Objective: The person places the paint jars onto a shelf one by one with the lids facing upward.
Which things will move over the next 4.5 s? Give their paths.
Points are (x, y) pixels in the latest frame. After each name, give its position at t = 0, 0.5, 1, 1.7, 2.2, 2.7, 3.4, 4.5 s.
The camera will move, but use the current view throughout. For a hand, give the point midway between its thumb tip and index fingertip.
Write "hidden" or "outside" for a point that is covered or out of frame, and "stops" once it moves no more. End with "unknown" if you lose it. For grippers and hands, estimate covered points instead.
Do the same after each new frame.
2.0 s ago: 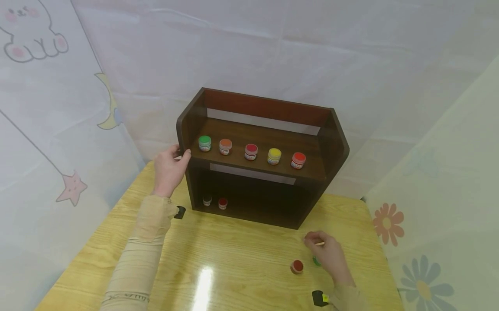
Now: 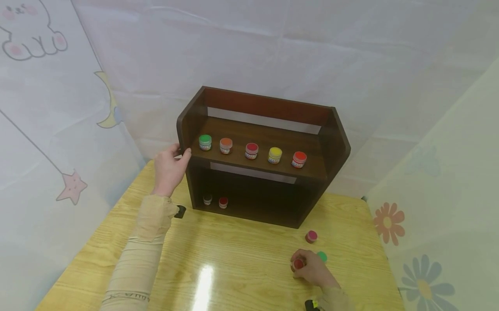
paint jar with dark red lid: (298, 264) (298, 264) (298, 262) (300, 253) (299, 248) (298, 247) (296, 243) (286, 232)
right hand: (298, 270) (298, 271) (297, 269) (297, 256) (296, 250) (298, 251) (295, 244) (287, 234)

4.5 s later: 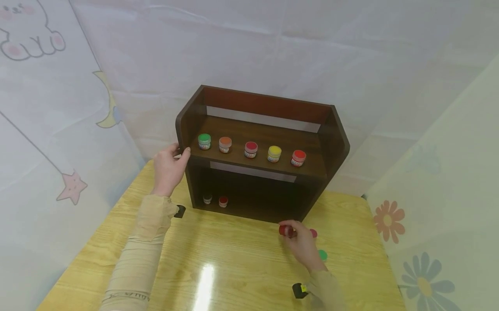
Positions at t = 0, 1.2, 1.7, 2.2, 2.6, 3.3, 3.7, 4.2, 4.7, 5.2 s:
paint jar with dark red lid: (286, 231) (280, 220) (272, 213) (266, 199) (262, 189) (248, 183) (246, 188) (247, 200) (243, 204) (242, 204)
right hand: (287, 233) (281, 222) (275, 216) (266, 199) (260, 190) (247, 183) (247, 189) (248, 201) (244, 205) (244, 202)

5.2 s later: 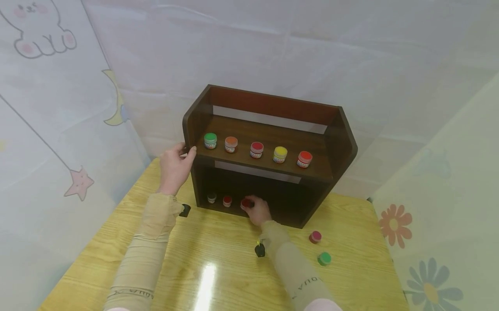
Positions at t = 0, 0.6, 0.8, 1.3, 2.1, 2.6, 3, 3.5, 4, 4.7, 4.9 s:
right hand: (248, 203) (248, 201) (249, 200) (252, 195) (258, 185) (267, 185) (286, 187) (320, 188) (346, 193) (342, 218) (339, 225)

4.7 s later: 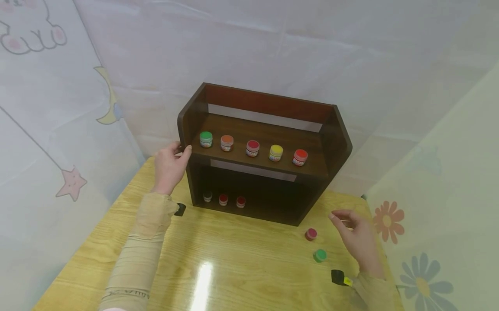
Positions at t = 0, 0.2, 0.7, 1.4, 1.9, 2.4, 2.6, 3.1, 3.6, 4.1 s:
right hand: (338, 216) (335, 222) (331, 235) (327, 249) (323, 253) (320, 256) (316, 255) stops

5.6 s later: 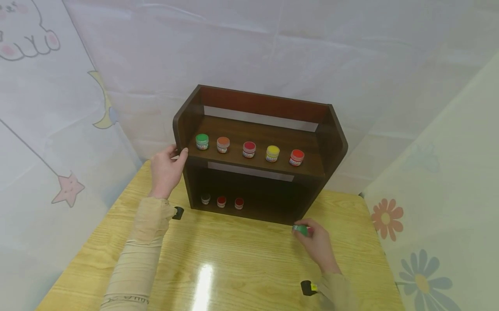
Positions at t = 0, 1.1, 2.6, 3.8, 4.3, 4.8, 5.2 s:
paint jar with green lid: (301, 230) (290, 213) (268, 191) (260, 207) stops
right hand: (300, 229) (292, 213) (271, 190) (262, 207) stops

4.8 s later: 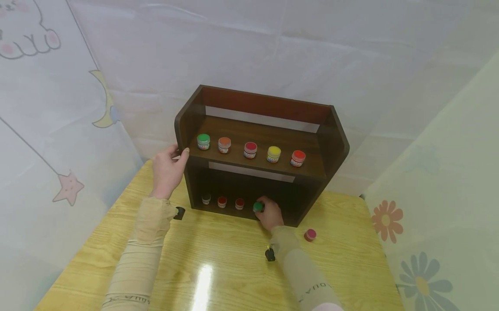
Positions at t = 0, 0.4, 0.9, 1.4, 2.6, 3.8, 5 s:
right hand: (261, 207) (262, 206) (262, 202) (264, 195) (296, 194) (352, 197) (327, 221)

